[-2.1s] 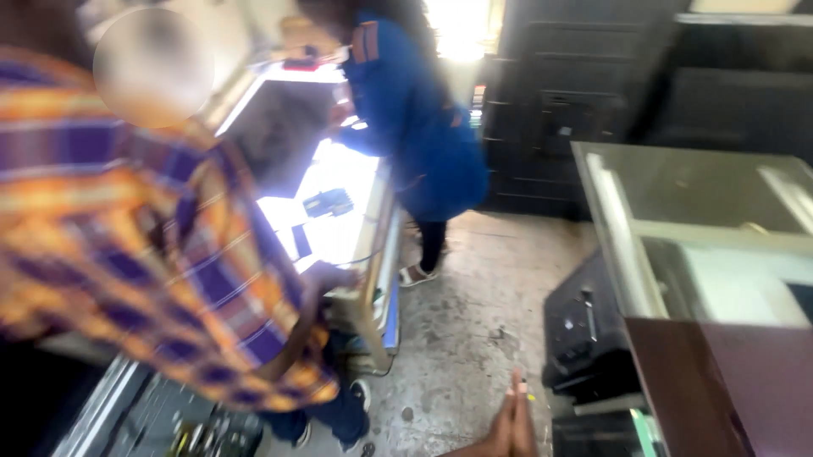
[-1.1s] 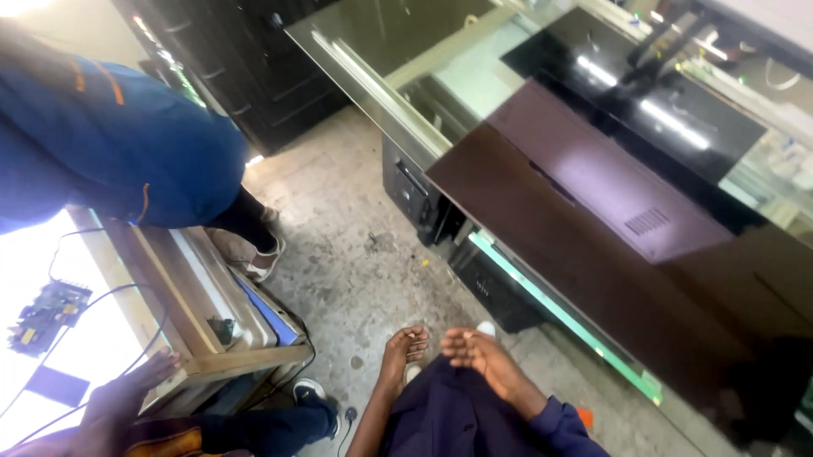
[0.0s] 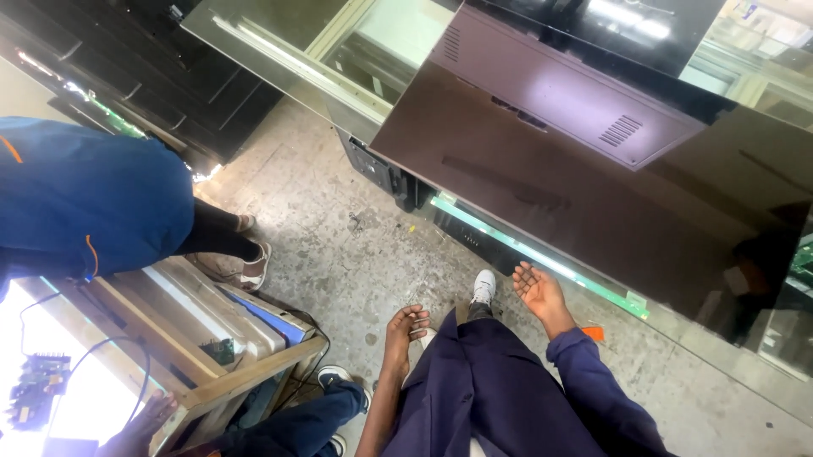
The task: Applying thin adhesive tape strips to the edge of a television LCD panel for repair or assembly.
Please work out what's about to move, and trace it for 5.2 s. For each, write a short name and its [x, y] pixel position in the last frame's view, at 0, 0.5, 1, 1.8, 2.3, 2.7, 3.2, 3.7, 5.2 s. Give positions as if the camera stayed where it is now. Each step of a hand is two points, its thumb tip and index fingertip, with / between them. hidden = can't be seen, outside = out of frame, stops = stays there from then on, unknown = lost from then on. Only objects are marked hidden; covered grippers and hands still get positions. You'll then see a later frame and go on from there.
left hand: [413, 316]/[422, 308] [410, 312]/[418, 307] [353, 325]/[360, 318] [239, 206]/[252, 204] [159, 50]/[181, 55] [147, 16]/[171, 18] [148, 10]/[171, 21] outside/[183, 1] outside
right hand: [532, 268]/[521, 262] [502, 282]/[493, 279] [423, 274]/[417, 274] [317, 37]/[347, 13] outside outside outside outside outside

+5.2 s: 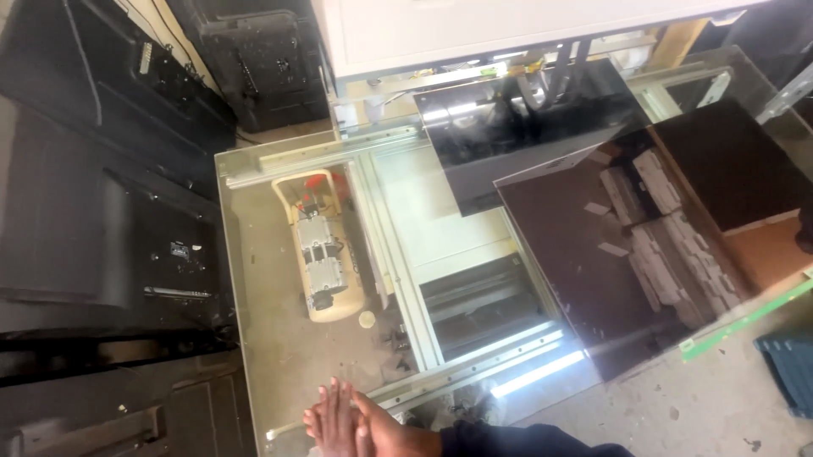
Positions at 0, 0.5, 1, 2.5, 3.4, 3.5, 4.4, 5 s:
large dark LCD panel with green circuit strip: [663, 232] [663, 232] [663, 232] [699, 236] [689, 227] [689, 226] [696, 233] [703, 233]

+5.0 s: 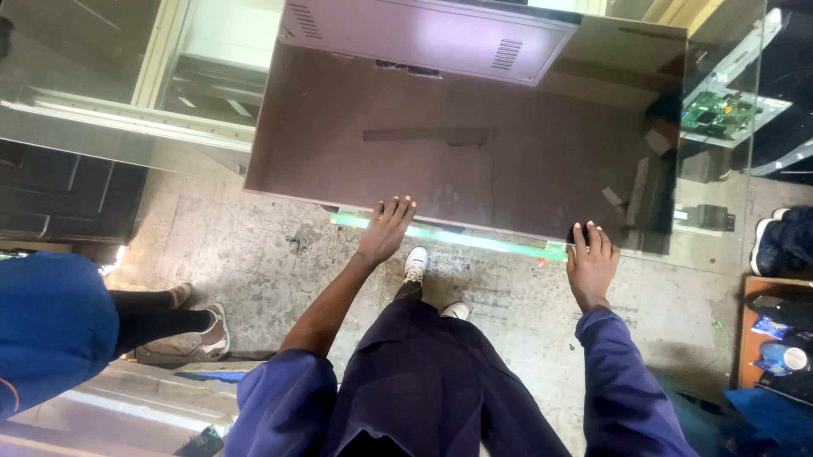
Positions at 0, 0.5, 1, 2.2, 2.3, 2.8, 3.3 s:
large dark LCD panel with green circuit strip: [473, 116] [469, 116] [469, 120] [475, 141] [477, 141] [478, 147] [476, 155]
left hand: [400, 225]/[415, 204] [398, 220]/[414, 202] [395, 226]/[414, 209] [392, 242]/[415, 228] [392, 244]/[416, 229] [392, 250]/[416, 236] [390, 257]/[415, 244]
right hand: [569, 246]/[576, 224] [570, 245]/[572, 225] [573, 250]/[572, 231] [582, 269]/[581, 247] [582, 270]/[581, 248] [582, 275]/[583, 254] [583, 284]/[583, 262]

